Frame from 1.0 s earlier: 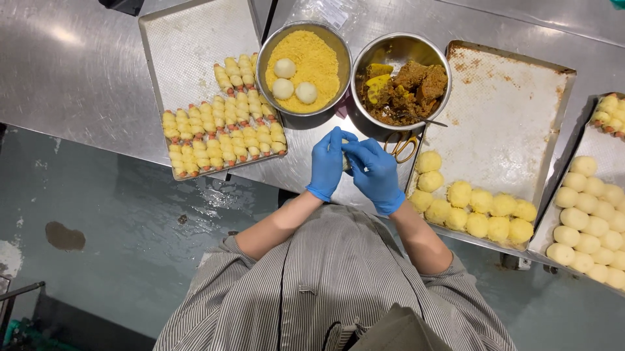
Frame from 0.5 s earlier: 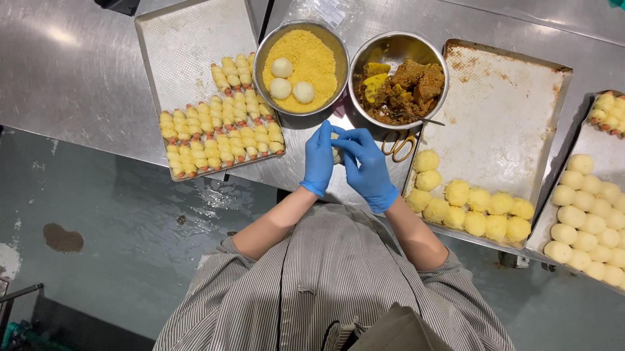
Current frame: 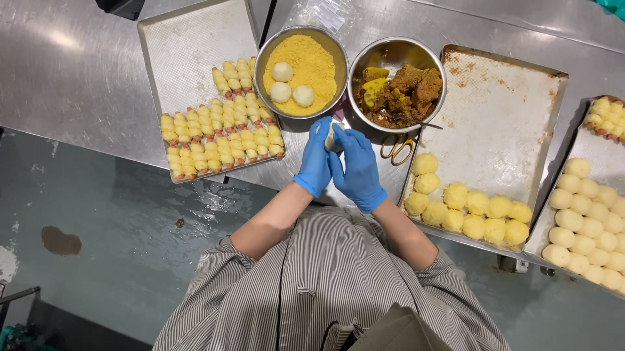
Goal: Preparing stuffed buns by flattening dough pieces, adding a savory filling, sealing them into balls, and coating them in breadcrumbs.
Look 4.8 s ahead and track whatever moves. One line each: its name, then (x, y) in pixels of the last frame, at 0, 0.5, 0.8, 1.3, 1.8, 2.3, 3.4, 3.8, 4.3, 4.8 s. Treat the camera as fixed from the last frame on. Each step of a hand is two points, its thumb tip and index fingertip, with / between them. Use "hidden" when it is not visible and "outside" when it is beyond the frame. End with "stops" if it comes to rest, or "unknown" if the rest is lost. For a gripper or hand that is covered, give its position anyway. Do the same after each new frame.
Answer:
stuffed dough ball: (333, 137) (332, 133) (328, 134) (339, 162) (334, 133) (330, 111) (318, 97) stops
plain pale dough piece: (577, 168) (577, 168) (577, 168) (577, 168) (577, 168) (577, 168) (445, 173) (340, 177) (344, 174) (345, 169)
left hand: (322, 127)/(329, 120) (312, 120)/(328, 113) (328, 128)/(324, 114) (325, 143)/(346, 143) (331, 104)/(327, 93) (341, 110)/(340, 96) (367, 169)/(371, 162) (337, 177)/(329, 172) (335, 175)/(340, 170) (340, 174)/(342, 155)
right hand: (336, 151)/(340, 125) (337, 155)/(352, 121) (346, 157)/(343, 149) (329, 159)/(333, 141) (395, 171)/(408, 153) (571, 212)/(582, 206) (440, 182)/(462, 165) (340, 179)/(347, 168) (347, 191)/(345, 176) (350, 183)/(345, 162)

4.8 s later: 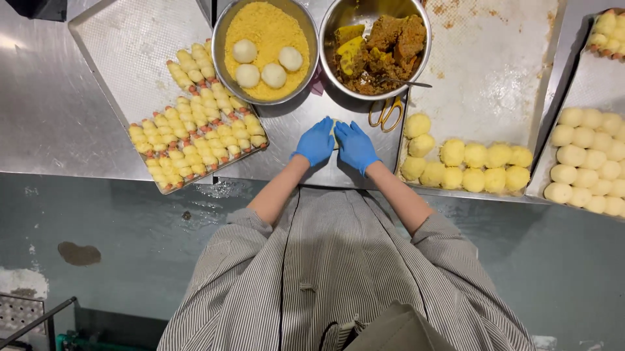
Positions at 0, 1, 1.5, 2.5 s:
left hand: (331, 140)/(330, 118) (328, 174)/(329, 145) (324, 148)/(323, 146) (324, 144)/(324, 119)
right hand: (342, 147)/(334, 126) (334, 175)/(336, 143) (337, 152)/(332, 138) (328, 148)/(329, 122)

